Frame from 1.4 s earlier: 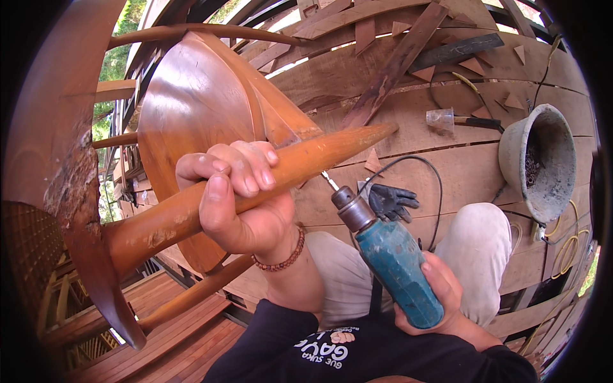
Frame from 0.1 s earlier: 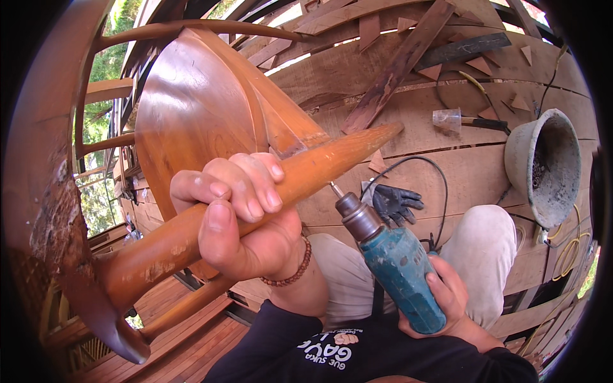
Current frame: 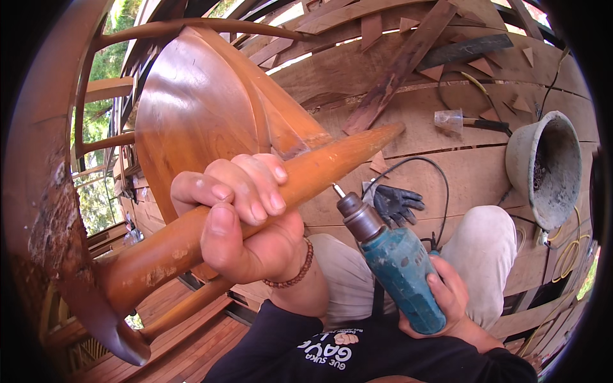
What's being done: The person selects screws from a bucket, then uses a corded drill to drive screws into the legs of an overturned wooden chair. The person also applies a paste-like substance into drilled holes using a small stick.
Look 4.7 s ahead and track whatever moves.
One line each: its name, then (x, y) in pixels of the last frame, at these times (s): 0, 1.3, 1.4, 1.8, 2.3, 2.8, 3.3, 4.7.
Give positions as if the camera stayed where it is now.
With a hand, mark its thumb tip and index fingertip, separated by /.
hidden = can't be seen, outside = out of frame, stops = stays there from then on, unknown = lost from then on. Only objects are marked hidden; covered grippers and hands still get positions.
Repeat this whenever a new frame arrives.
teal corded drill: (398, 269) (396, 265) (396, 265) (395, 260) (420, 271) (409, 255) (399, 238) (398, 237)
wooden chair: (216, 163) (213, 151) (213, 150) (208, 149) (164, 179) (167, 207) (169, 181) hidden
right hand: (408, 309)/(433, 272) (397, 313)/(428, 272) (398, 312)/(429, 271) (396, 308)/(426, 265) (417, 313)/(447, 279) (408, 299)/(436, 274) (407, 276)/(428, 249) (403, 278)/(425, 248)

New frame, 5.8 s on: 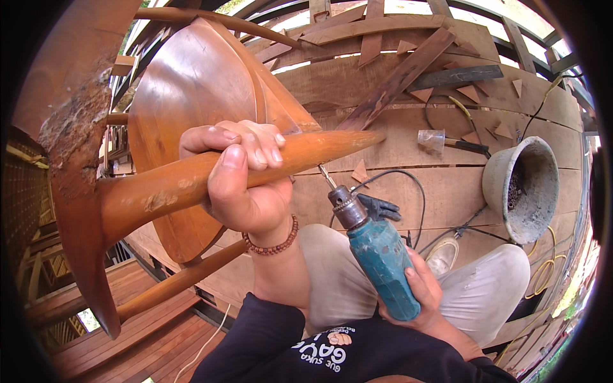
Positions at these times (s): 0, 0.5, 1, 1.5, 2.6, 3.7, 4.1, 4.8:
teal corded drill: (380, 259) (378, 248) (375, 250) (379, 241) (380, 246) (372, 258) (371, 255) (373, 252)
wooden chair: (187, 153) (186, 153) (185, 151) (195, 166) (196, 175) (207, 145) hidden hidden
left hand: (222, 153)/(223, 136) (223, 157)/(228, 141) (220, 159)/(225, 141) (240, 148)/(235, 133) (255, 168)/(262, 138) (264, 182)/(251, 161) unknown
right hand: (384, 293)/(410, 263) (379, 291)/(402, 251) (376, 293)/(399, 252) (384, 280)/(405, 245) (382, 288)/(409, 247) (375, 303)/(408, 253) stops

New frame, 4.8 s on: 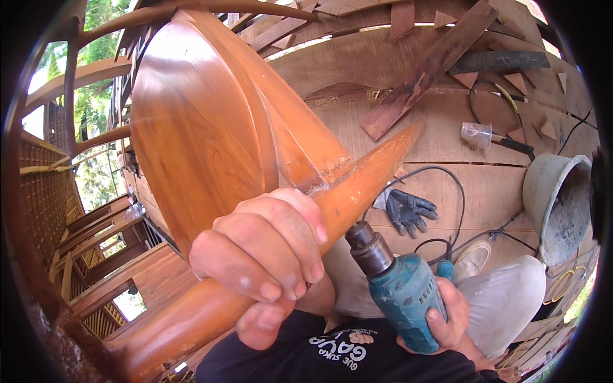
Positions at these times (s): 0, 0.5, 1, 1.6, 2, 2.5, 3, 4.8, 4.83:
teal corded drill: (402, 292) (399, 286) (441, 294) (467, 332) (427, 316) (411, 272) (400, 278) (435, 260) (436, 260)
wooden chair: hidden (212, 162) (211, 156) (178, 127) stops
right hand: (400, 332)/(434, 308) (394, 330)/(426, 306) (426, 336)/(470, 302) (434, 365)/(486, 336) (489, 370)/(510, 363) (563, 229)/(566, 221) (543, 190)/(546, 187) (531, 266)/(529, 251) (525, 262)/(522, 247)

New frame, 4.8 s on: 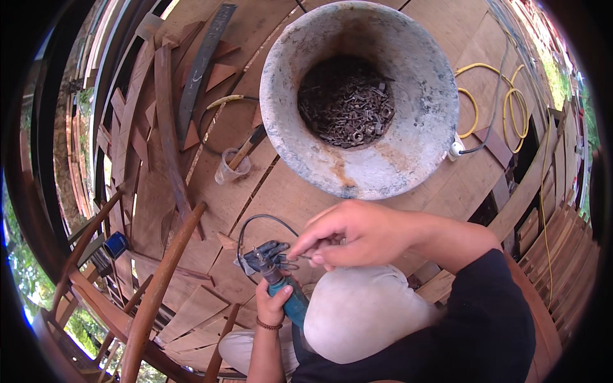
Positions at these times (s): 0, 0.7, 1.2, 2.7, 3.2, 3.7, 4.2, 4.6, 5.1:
teal corded drill: (287, 295) (298, 276) (300, 277) (290, 280) (271, 282) (249, 257) (228, 270) (236, 314) (228, 321)
small metal screw: (306, 257) (286, 236) (289, 237) (272, 253) (216, 244) (170, 246) (146, 276) (164, 322) (157, 323)
left hand: (290, 287)/(286, 273) (310, 280)/(306, 273) (314, 282)/(307, 274) (305, 285)/(299, 273) (257, 275)/(266, 258) (197, 252)/(221, 235) (179, 281)/(198, 253) (201, 326)/(204, 293) (197, 332)/(198, 298)
right hand: (318, 262)/(294, 256) (284, 232)/(280, 228) (286, 236)/(283, 231) (280, 254)/(265, 244) (287, 258)/(270, 246) (299, 295)/(258, 230) (268, 287)/(234, 246) (276, 312)/(234, 301) (266, 320)/(228, 314)

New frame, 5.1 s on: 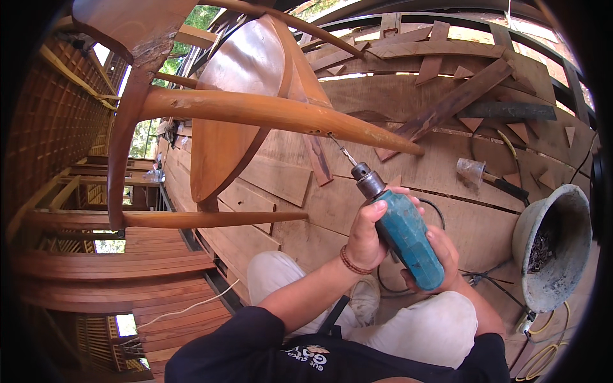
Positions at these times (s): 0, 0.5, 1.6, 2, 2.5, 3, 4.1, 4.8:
teal corded drill: (404, 233) (390, 236) (387, 243) (385, 240) (370, 241) (377, 241) (394, 246) (384, 244)
wooden chair: (230, 120) (230, 120) (228, 129) (230, 126) (240, 124) (242, 123) (241, 124) (235, 123)
left hand: (379, 202)/(406, 190) (359, 194)/(405, 187) (320, 96)/(342, 97) (315, 100)/(342, 99) (303, 97)/(338, 89) (309, 96)/(341, 94) stops
right hand: (404, 267)/(430, 232) (389, 281)/(413, 239) (370, 287)/(408, 250) (375, 281)/(400, 244) (366, 281)/(394, 243) (369, 282)/(400, 245) (373, 294)/(416, 249) (369, 290)/(412, 246)

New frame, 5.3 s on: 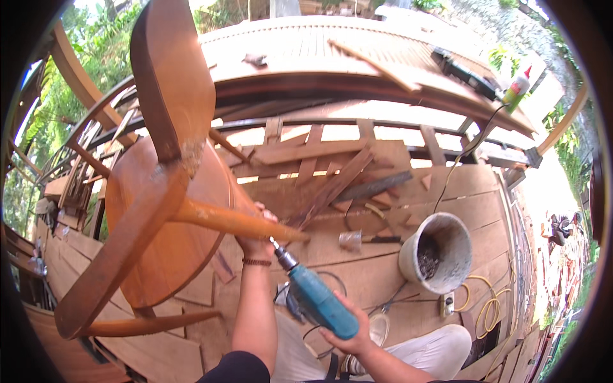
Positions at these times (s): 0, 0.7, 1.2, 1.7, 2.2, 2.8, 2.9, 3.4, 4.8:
wooden chair: (168, 220) (171, 217) (184, 222) (192, 217) (196, 212) (195, 211) (196, 210) (209, 216) (205, 220)
left hand: (241, 209)/(261, 206) (228, 212)/(249, 196) (239, 212)/(256, 200) (233, 213)/(255, 201) (229, 214)/(254, 202) stops
right hand: (322, 330)/(337, 293) (316, 330)/(329, 295) (323, 335)/(335, 298) (322, 334)/(335, 296) (319, 336)/(335, 296) (317, 332)/(330, 290) (317, 332)/(330, 290) (321, 326)/(333, 284) (324, 313)/(326, 286)

